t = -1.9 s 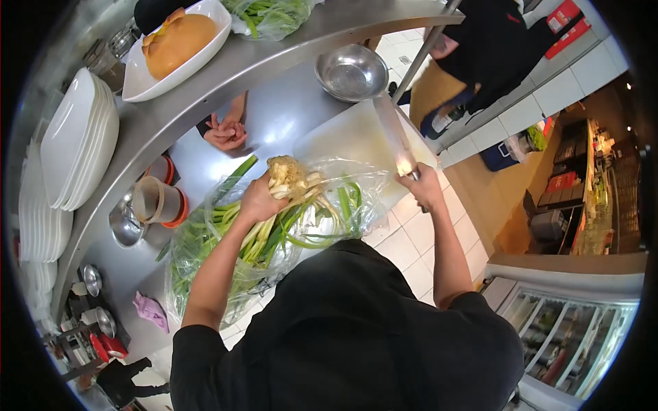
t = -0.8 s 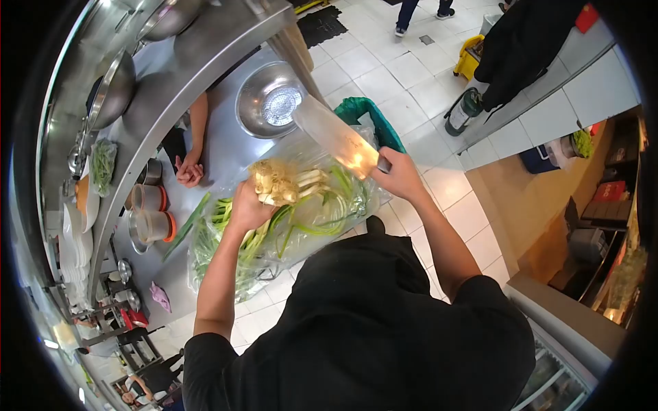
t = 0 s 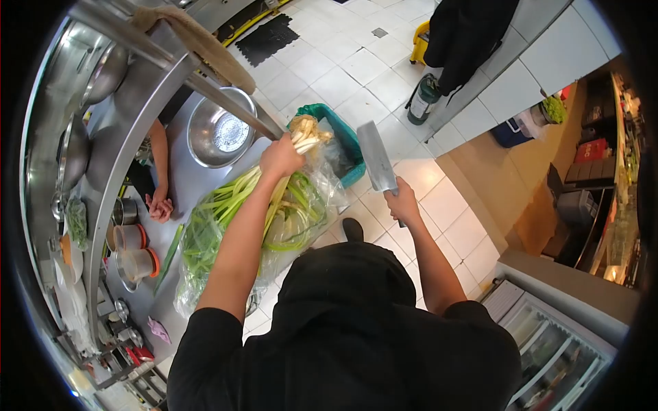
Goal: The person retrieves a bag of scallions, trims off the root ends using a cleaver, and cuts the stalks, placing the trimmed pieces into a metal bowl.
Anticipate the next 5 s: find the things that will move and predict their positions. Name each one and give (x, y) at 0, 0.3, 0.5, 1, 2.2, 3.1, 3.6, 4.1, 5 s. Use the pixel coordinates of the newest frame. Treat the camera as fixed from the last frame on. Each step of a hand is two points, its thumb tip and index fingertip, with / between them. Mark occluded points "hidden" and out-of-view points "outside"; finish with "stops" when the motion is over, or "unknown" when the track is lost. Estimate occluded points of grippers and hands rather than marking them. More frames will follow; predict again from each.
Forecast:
steel cleaver: (377, 161) (380, 160) (375, 153) (389, 158) (337, 127) (332, 132) (351, 124) (365, 130) (332, 163)
large bunch of scallions: (269, 180) (272, 172) (282, 170) (286, 169) (266, 191) (263, 189) (279, 193) (284, 188) (280, 187)
trash bin with green liner: (334, 144) (334, 144) (331, 139) (343, 151) (360, 161) stops
left hand: (301, 157)/(289, 142) (300, 159)/(289, 143) (303, 160)/(293, 144) (300, 163)/(295, 149) (292, 161)/(291, 146) (284, 171)/(283, 156) (312, 179)/(315, 147) (314, 171)/(306, 153) (315, 172)/(306, 161)
right hand: (385, 192)/(389, 189) (370, 176)/(372, 181) (362, 164)/(365, 169) (379, 171)/(382, 178) (315, 146)/(319, 147) (302, 149)/(310, 141) (321, 154)/(326, 140) (359, 171)/(364, 164) (359, 203)/(360, 197)

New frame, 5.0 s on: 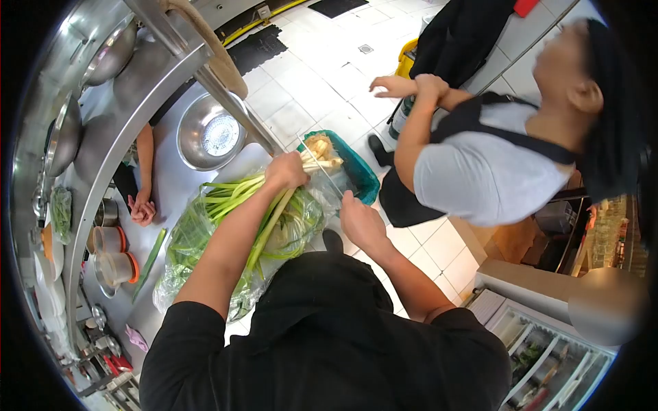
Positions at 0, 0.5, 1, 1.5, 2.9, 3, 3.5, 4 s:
steel cleaver: (323, 170) (305, 146) (312, 143) (340, 165) (299, 167) (299, 168) (344, 170) (321, 168)
large bunch of scallions: (269, 192) (269, 193) (271, 196) (271, 195) (153, 266) (169, 252) (220, 212) (214, 215)
left hand: (304, 179)/(295, 168) (305, 178)/(297, 165) (308, 180)/(299, 164) (296, 172)/(295, 159) (154, 231)/(142, 197) (187, 212)/(180, 184) (263, 173)/(256, 157) (269, 182)/(262, 165)
right hand: (348, 209)/(350, 203) (332, 182)/(332, 176) (332, 176)/(332, 171) (344, 182)/(347, 179) (320, 195)/(324, 191) (319, 196)/(323, 192) (353, 201)/(359, 202) (337, 198)/(341, 195)

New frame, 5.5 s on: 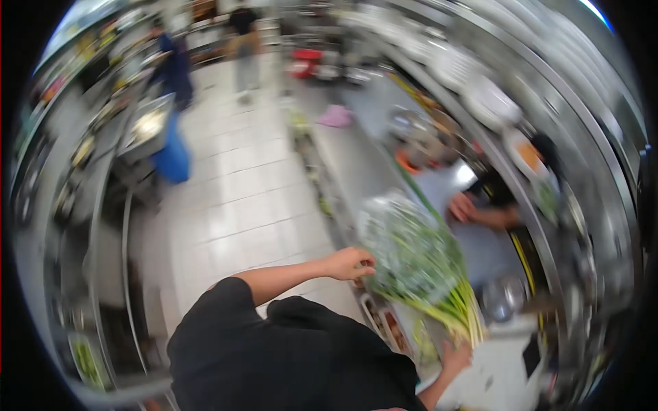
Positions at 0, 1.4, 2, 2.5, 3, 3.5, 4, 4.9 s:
metal mesh strainer bowl: hidden (42, 138) (42, 138) (43, 140) (35, 143) (72, 218) (73, 271) (65, 251)
left hand: (372, 273)/(372, 266) (105, 260)/(107, 261) (50, 255)/(52, 258) (84, 277)/(84, 276) (67, 269)/(69, 269) (71, 238)/(73, 238) (76, 274)/(77, 284) (67, 266)/(59, 260)
right hand: (443, 345)/(467, 340) (92, 150)/(95, 147) (51, 130)/(58, 118) (44, 135)/(45, 128) (43, 135)/(37, 134) (78, 205)/(80, 204) (62, 263)/(64, 268) (70, 234)/(74, 234)

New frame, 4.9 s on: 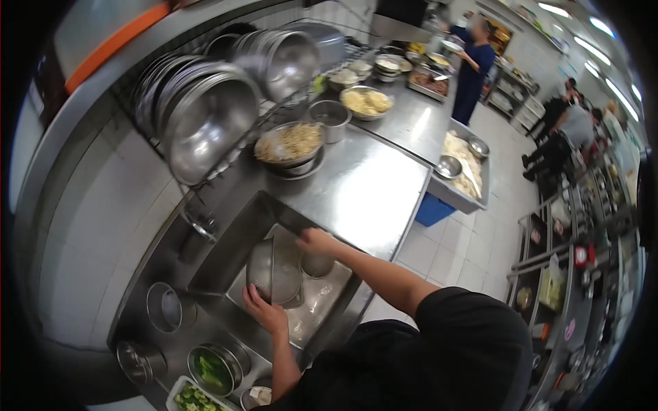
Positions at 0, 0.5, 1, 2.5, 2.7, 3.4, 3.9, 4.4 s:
metal mesh strainer bowl: (273, 270) (352, 312) hidden hidden hidden hidden hidden hidden
left hand: (268, 303)/(252, 285) (334, 329)/(330, 311) (489, 268)/(497, 252) unknown
right hand: (297, 240)/(302, 239) (476, 333)/(475, 332) outside unknown

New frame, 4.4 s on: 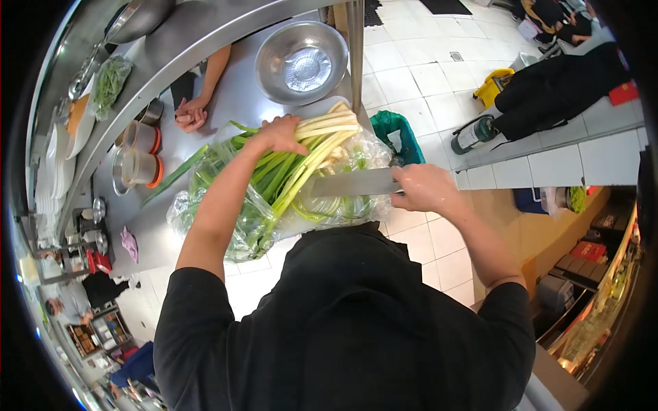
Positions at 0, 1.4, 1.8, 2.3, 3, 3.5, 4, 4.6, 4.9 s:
steel cleaver: (358, 183) (341, 165) (340, 163) (337, 164) (330, 159) (311, 179) (269, 179) (255, 188) (255, 188)
large bunch of scallions: (283, 159) (266, 167) (261, 169) (258, 166) (236, 176) stops
small handful of scallions: hidden hidden hidden (264, 142) (251, 130) (249, 127) (252, 129) (254, 126) (247, 130)
left hand: (303, 156)/(297, 120) (303, 171)/(291, 122) (308, 169)/(291, 127) (288, 145)/(284, 123) (265, 128)/(274, 120) (263, 121)/(271, 116) (264, 129)/(273, 118) (267, 123)/(271, 115) (260, 120)/(267, 117)
right hand: (397, 198)/(403, 183) (364, 206)/(370, 204) (363, 205)/(369, 203) (361, 207)/(368, 200) (358, 204)/(365, 197) (360, 202)/(366, 182) (311, 186)/(312, 160) (292, 110)/(298, 116) (273, 116)/(277, 114)

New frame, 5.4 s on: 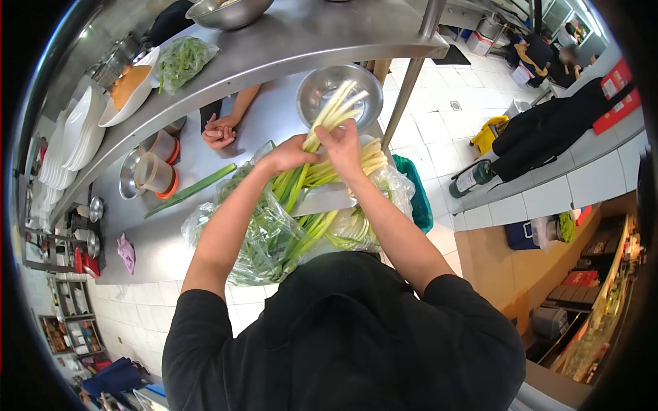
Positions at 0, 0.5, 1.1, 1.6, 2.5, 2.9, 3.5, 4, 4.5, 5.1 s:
steel cleaver: (325, 199) (325, 199) (325, 199) (325, 199) (332, 200) (396, 192) (359, 117) (348, 93) (361, 113) (307, 154)
small handful of scallions: (306, 152) (312, 150) (302, 160) (309, 163) (295, 138) (284, 131) (304, 127) (292, 140) (303, 136) (88, 272)
left hand: (323, 159)/(320, 149) (323, 159)/(300, 149) (314, 161)/(322, 161) (322, 171)/(318, 174) (313, 138)/(304, 141) (306, 124)/(299, 129) (327, 115)/(319, 112) (326, 110)/(319, 106) (325, 128)/(320, 116) (83, 239)/(79, 228)
right hand: (320, 128)/(330, 124) (327, 118)/(337, 110) (330, 147)/(325, 126) (420, 142)/(415, 139) (360, 206)/(360, 197) (402, 216)/(407, 214) (368, 157)/(372, 158) (359, 129)/(361, 130) (374, 162)/(377, 164) (370, 185)/(374, 192)

